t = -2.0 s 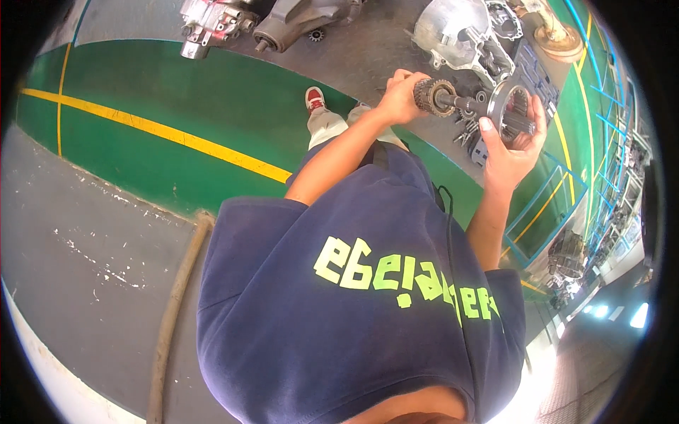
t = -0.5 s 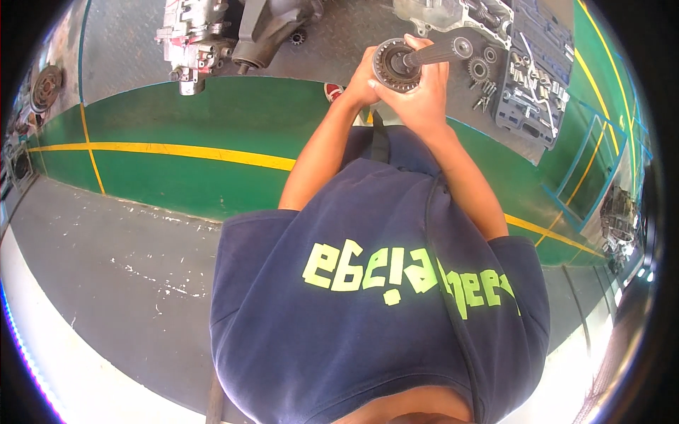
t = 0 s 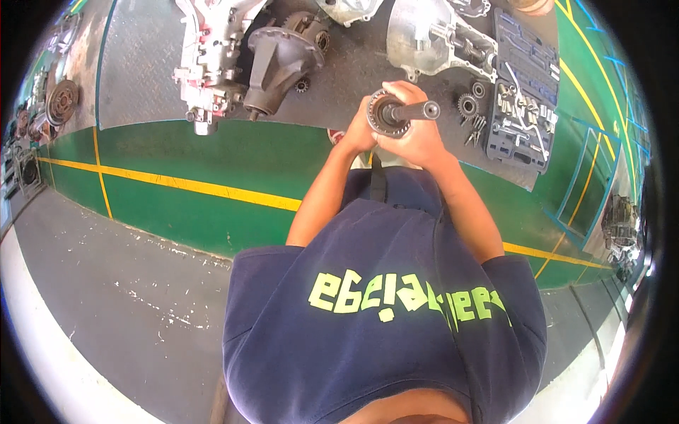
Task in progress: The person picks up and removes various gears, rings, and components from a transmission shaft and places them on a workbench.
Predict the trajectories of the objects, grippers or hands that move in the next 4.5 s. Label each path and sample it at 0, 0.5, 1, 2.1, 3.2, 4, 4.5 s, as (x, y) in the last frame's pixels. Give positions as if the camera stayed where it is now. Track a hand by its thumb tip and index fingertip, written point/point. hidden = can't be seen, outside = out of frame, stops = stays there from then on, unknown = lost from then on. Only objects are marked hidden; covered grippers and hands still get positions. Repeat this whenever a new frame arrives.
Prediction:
splined transmission shaft with gears: (396, 112) (394, 113) (401, 112) (378, 106) (389, 104) (416, 114) (414, 113)
toothed synchronizer sleeve ring: (389, 114) (389, 115) (394, 115) (376, 112) (384, 110) (398, 114) (396, 120)
left hand: (400, 122)/(403, 106) (402, 123)/(402, 104) (401, 125)/(401, 100) (389, 132)/(389, 98) (395, 124)/(397, 103) (406, 129)/(409, 105) (403, 124)/(402, 103)
right hand: (379, 132)/(388, 85) (374, 132)/(392, 86) (377, 133)/(400, 86) (357, 129)/(392, 90) (372, 131)/(388, 87) (374, 125)/(412, 92) (382, 139)/(404, 91)

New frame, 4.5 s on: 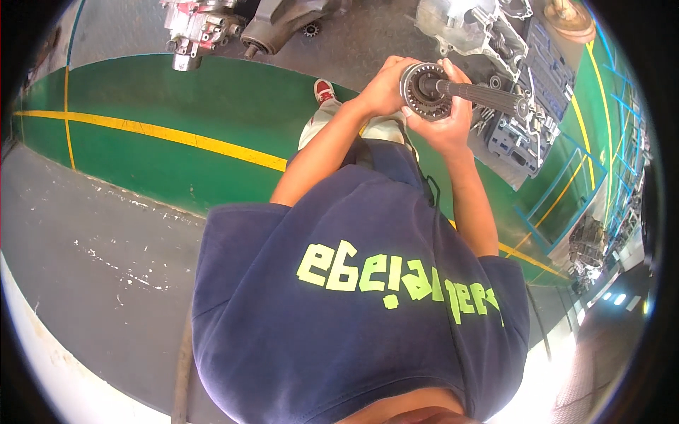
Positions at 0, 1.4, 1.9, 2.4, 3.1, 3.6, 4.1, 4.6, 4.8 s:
splined transmission shaft with gears: (437, 87) (427, 85) (429, 88) (418, 82) (408, 67) (380, 69) (372, 86) (374, 85) (378, 81)
toothed synchronizer sleeve ring: (428, 90) (419, 83) (418, 85) (408, 81) (403, 71) (385, 75) (381, 85) stops
helical steel gear: (483, 94) (483, 94) (483, 94) (483, 94) (483, 94) (483, 94) (481, 92) (470, 120) (497, 148)
left hand: (422, 96)/(427, 74) (413, 94)/(419, 75) (414, 99)/(422, 74) (412, 108)/(419, 74) (410, 96)/(414, 65) (396, 98)/(394, 77) (398, 108)/(399, 76) (397, 108)/(399, 79) (392, 104)/(393, 81)
right hand: (405, 106)/(445, 63) (409, 104)/(422, 53) (408, 107)/(428, 56) (412, 119)/(449, 76) (405, 101)/(428, 68) (460, 109)/(481, 106) (457, 92)/(483, 82) (459, 112)/(458, 98) (482, 150)/(476, 114)

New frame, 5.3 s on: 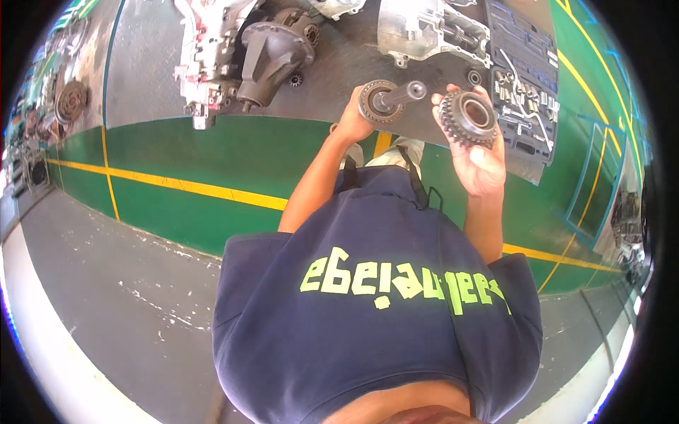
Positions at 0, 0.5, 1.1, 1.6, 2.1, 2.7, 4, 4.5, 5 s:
splined transmission shaft with gears: (386, 99) (399, 96) (413, 94) (425, 90) (421, 97) (376, 117) (407, 90) (411, 95) (418, 94)
toothed synchronizer sleeve ring: (380, 102) (390, 99) (401, 97) (401, 95) (396, 101) hidden (383, 99) (386, 102) (391, 102)
helical steel gear: (469, 118) (430, 105) (385, 104) (372, 106) (378, 103) (376, 109) (389, 94) (389, 100) (396, 99)
small ball bearing: (474, 77) (474, 77) (474, 77) (474, 77) (474, 77) (476, 79) (425, 75) (399, 97) (493, 81)
left hand: (394, 120)/(392, 97) (398, 119)/(396, 90) (404, 114)/(403, 85) (407, 110)/(403, 81) (403, 117)/(399, 86) (382, 129)/(373, 97) (397, 113)/(395, 88) (402, 121)/(397, 85) (404, 120)/(399, 84)
right hand: (479, 145)/(471, 84) (417, 136)/(464, 45) (387, 128)/(409, 66) (381, 125)/(398, 70) (380, 129)/(418, 79) (464, 79)/(483, 79) (419, 103)/(438, 40) (399, 115)/(408, 68) (505, 110)/(523, 47)

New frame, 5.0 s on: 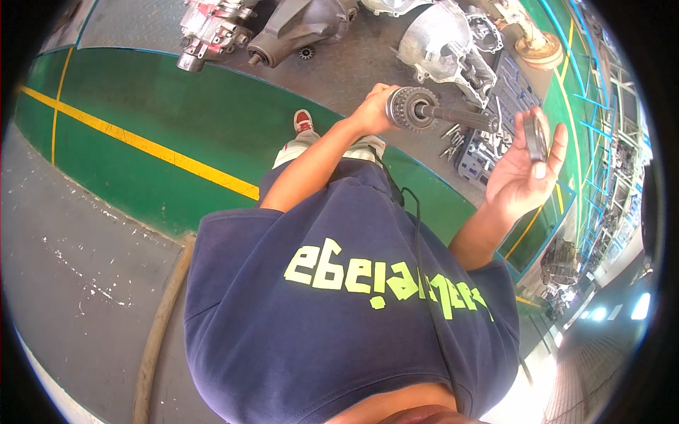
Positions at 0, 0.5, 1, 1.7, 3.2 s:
splined transmission shaft with gears: (424, 110) (425, 110) (420, 108) (417, 110) (429, 132)
toothed synchronizer sleeve ring: (397, 108) (396, 106) (395, 106) (389, 105) (439, 138)
helical steel gear: (415, 109) (414, 108) (411, 106) (402, 106) (453, 148)
small ball bearing: (535, 139) (500, 135) (440, 111) (420, 106) (469, 155)
left hand: (402, 129)/(410, 95) (400, 130)/(411, 96) (401, 128)/(410, 93) (399, 130)/(411, 101) (416, 133)/(435, 115)
right hand: (537, 162)/(557, 124) (482, 147)/(512, 104) (436, 129)/(443, 89) (411, 119)/(426, 94) (473, 166)/(477, 159)

